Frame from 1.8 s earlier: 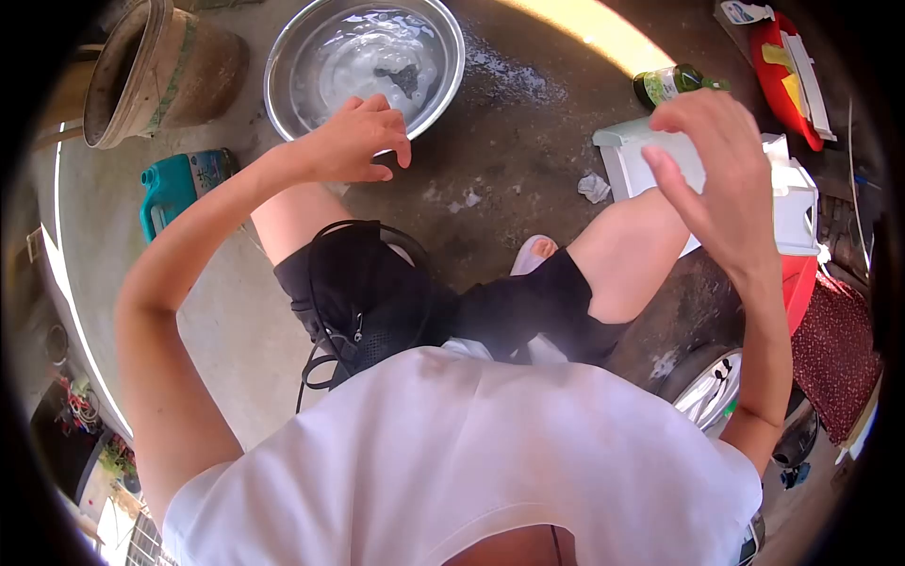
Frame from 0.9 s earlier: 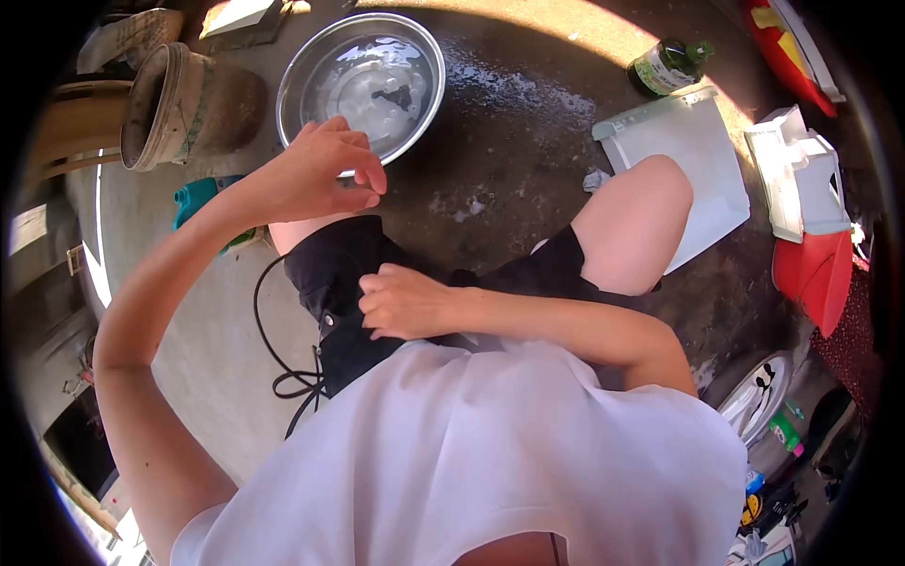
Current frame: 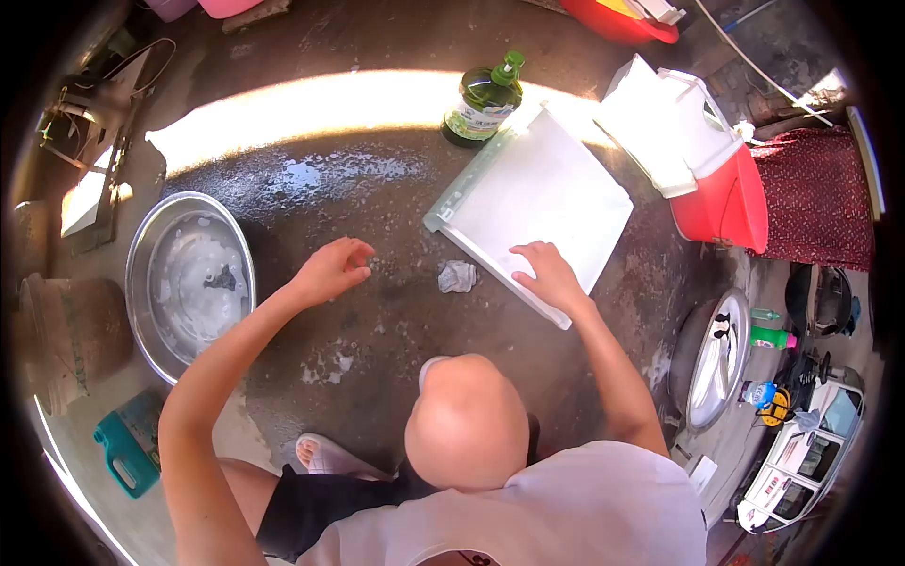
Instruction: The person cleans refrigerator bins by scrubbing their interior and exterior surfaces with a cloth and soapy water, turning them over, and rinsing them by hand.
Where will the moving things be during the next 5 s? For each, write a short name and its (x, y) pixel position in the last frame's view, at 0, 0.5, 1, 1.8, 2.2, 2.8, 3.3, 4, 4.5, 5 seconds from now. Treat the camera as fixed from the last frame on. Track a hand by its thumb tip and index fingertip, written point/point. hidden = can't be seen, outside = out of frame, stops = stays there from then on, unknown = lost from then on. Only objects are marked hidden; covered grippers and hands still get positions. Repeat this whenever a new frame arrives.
wide shallow white fridge drawer with clear greenish front: (534, 209) (541, 218) (546, 230) (514, 270) (412, 272) (384, 255) (375, 259) (389, 275) (386, 274) (380, 258)
small grey cleaning cloth: (457, 277) (457, 277) (457, 277) (603, 345) (518, 258) (322, 269) (352, 296) (306, 224) (332, 343) (329, 203)
left hand: (366, 274)/(369, 254) (485, 152)/(457, 106) (498, 215)/(482, 174) (434, 278)/(428, 225) (326, 318)/(300, 270) (299, 260)/(267, 244) (293, 268)/(266, 245) (303, 253)/(271, 241) stops
right hand: (518, 276)/(516, 252) (513, 293)/(504, 281) (513, 289)/(505, 295) (601, 347)/(607, 340) (505, 280)/(513, 263) (340, 284)/(330, 277) (362, 299)/(353, 298) (304, 257)/(291, 241) (341, 354)/(330, 356) (335, 212)/(322, 203)

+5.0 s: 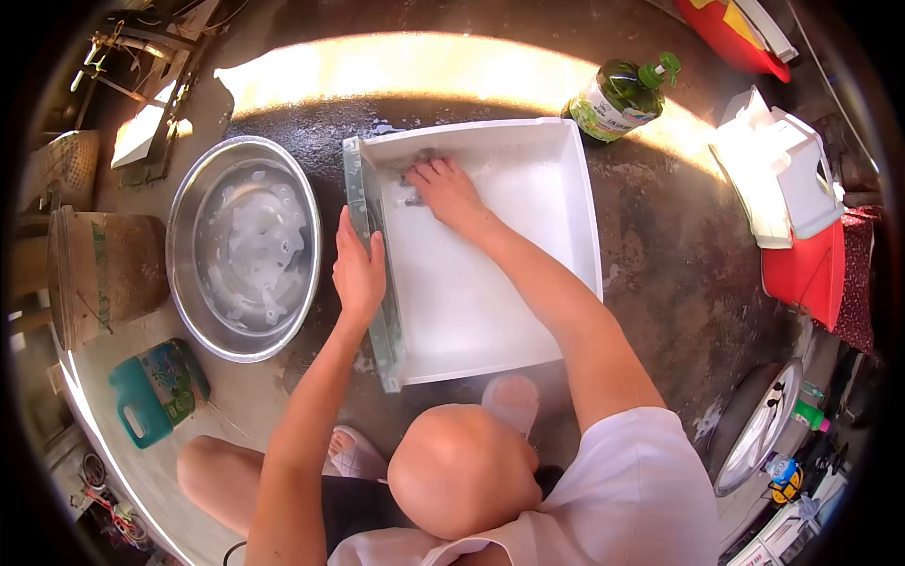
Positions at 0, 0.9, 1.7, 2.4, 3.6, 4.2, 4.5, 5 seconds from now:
wide shallow white fridge drawer with clear greenish front: (474, 255) (467, 256) (465, 269) (460, 269) (475, 246) (480, 251) stops
small grey cleaning cloth: (420, 175) (533, 163) (500, 324) (517, 207) (402, 197) (379, 121) (512, 137) (581, 257)
right hand: (428, 188)/(413, 175) (534, 172)/(532, 169) (499, 331)/(492, 314) (504, 244)/(502, 212) (399, 216)/(393, 205) (383, 142)/(380, 133) (516, 128)/(511, 111) (590, 265)/(604, 257)

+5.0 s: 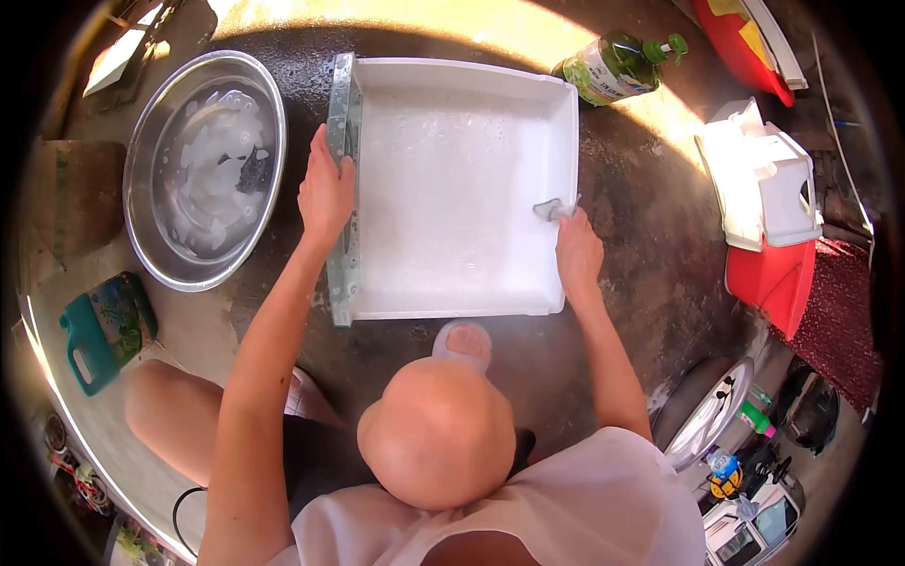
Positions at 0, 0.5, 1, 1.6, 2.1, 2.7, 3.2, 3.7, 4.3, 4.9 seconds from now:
wide shallow white fridge drawer with clear greenish front: (455, 191) (450, 187) (431, 188) (440, 188) (439, 201) (455, 221) (454, 219) (460, 207) (452, 212) (454, 229)
small grey cleaning cloth: (553, 211) (503, 163) (471, 129) (340, 188) (300, 190) (380, 286) (545, 291) (502, 93) (359, 268) (346, 297)
left hand: (346, 161)/(321, 130) (349, 159)/(323, 126) (353, 158)/(321, 129) (297, 140)/(331, 138) (290, 178)/(331, 164) (354, 188)/(327, 152) (351, 194)/(326, 155) (352, 192)/(326, 155) (361, 183)/(333, 154) (363, 183)/(334, 157)
right hand: (562, 219)/(577, 214) (507, 180)/(517, 154) (467, 137)/(465, 120) (333, 241)/(317, 206) (311, 234)/(292, 204) (375, 322)/(363, 295) (559, 311)/(541, 297) (498, 108)/(510, 90) (367, 252)/(362, 247) (354, 302)/(354, 295)

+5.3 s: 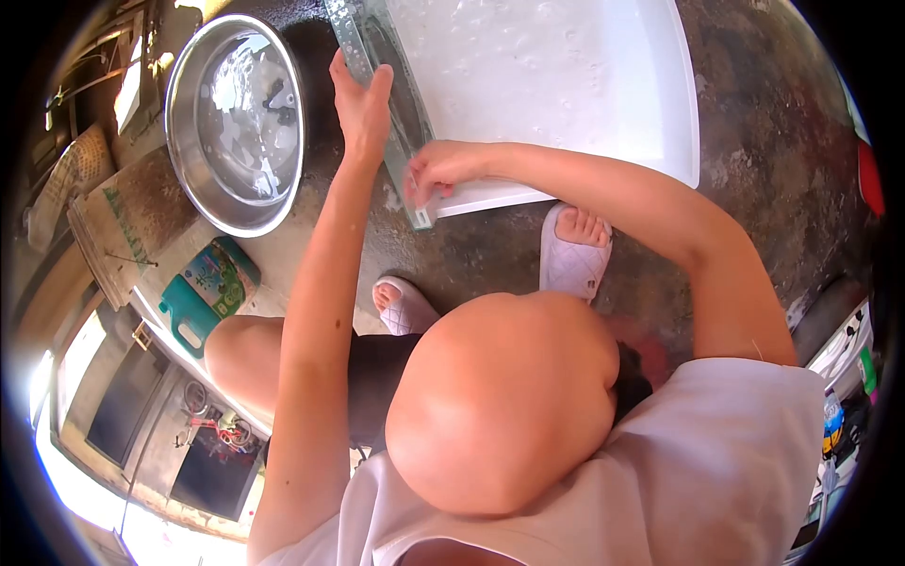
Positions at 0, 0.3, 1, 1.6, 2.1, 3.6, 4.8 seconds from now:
wide shallow white fridge drawer with clear greenish front: (530, 92) (529, 89) (535, 112) (532, 111) (522, 63) (520, 42) (513, 41)
small grey cleaning cloth: (421, 192) (425, 182) (434, 198) (440, 200) (443, 97) (398, 3) outside
right hand: (420, 199)/(416, 201) (425, 190)/(429, 184) (441, 215)/(434, 192) (437, 221)/(432, 195) (439, 87)/(436, 76) outside outside

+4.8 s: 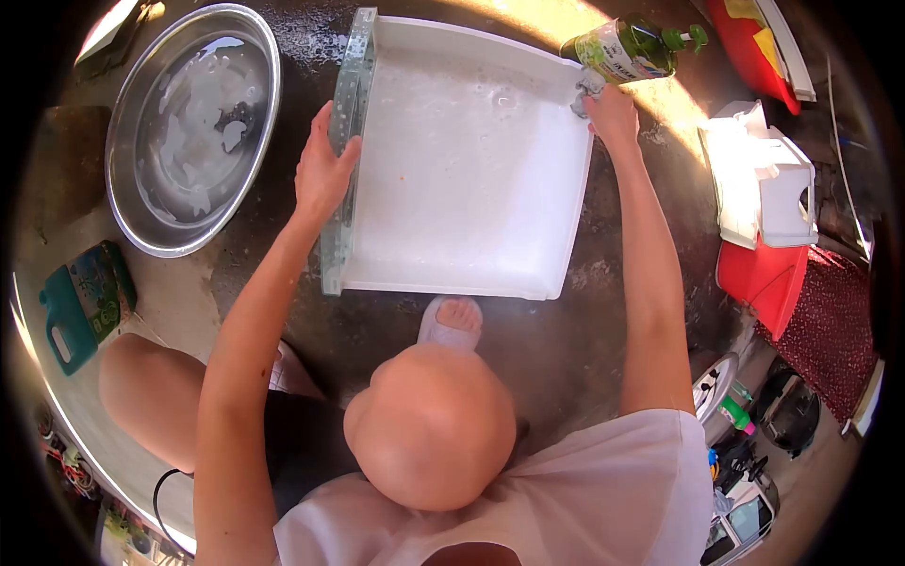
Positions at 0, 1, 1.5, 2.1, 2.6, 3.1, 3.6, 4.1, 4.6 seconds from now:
wide shallow white fridge drawer with clear greenish front: (460, 158) (416, 167) (412, 152) (390, 188) (398, 189) (416, 189) (436, 153) (471, 151) (497, 168)
small grey cleaning cloth: (587, 93) (485, 222) (382, 143) (554, 197) (391, 190) (422, 116) (411, 80) (359, 187) (516, 233)
right hand: (587, 101)/(599, 105) (468, 256)/(442, 227) (373, 156)/(359, 148) (548, 210)/(550, 193) (392, 188)/(376, 183) (423, 151)/(422, 116) (416, 93)/(411, 75) (355, 205)/(353, 189) (689, 178)/(694, 167)

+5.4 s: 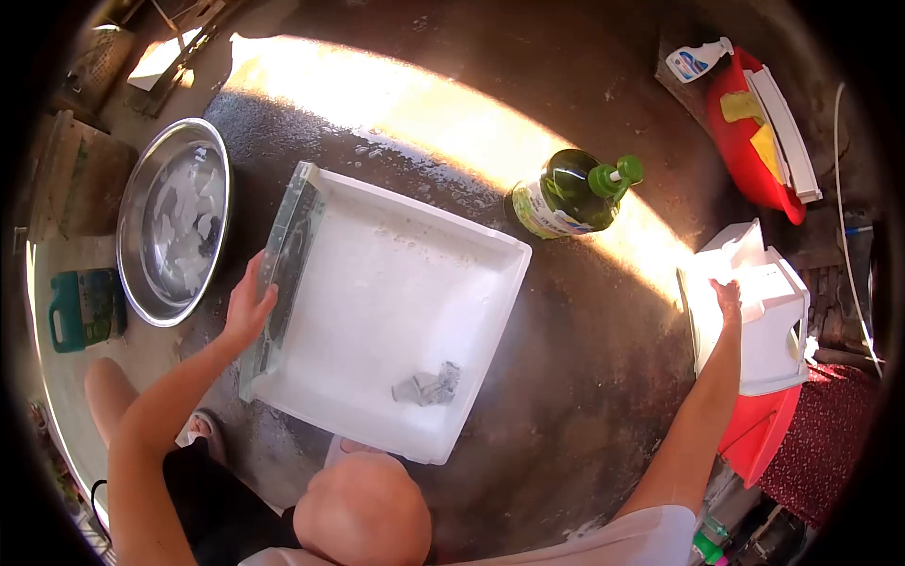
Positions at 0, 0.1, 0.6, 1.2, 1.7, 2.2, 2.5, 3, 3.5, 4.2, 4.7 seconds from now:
wide shallow white fridge drawer with clear greenish front: (382, 311) (383, 312) (385, 321) (371, 358) outside outside outside outside outside outside hidden
small grey cleaning cloth: (427, 385) (427, 385) (427, 385) (427, 385) (427, 385) (427, 385) (427, 385) (427, 385) (427, 385) (480, 405) (579, 427)
deep white fridge bin with clear front and handle cutouts: (771, 318) (771, 318) (732, 349) (626, 472) (609, 559) outside outside (610, 512) (576, 483) stops
narrow white fridge bin: (711, 290) (710, 291) (650, 324) (532, 483) (532, 483) (678, 353) (723, 290) (716, 313) stops
left hand: (271, 288)/(262, 252) (271, 289)/(263, 252) (271, 287)/(264, 250) (280, 281)/(261, 238) (573, 503)/(567, 404) (455, 487)/(505, 412) (434, 510)/(488, 422) (577, 457)/(600, 413) (369, 305)/(366, 253) (224, 331)/(228, 285) unknown
right hand: (710, 277)/(730, 282) (707, 278)/(726, 285) (636, 386)/(644, 393) (581, 553)/(603, 550) outside (589, 547)/(596, 536) (615, 491)/(612, 473) outside/(574, 545) (429, 494)/(435, 482) (450, 428)/(492, 410) (542, 478)/(560, 435)

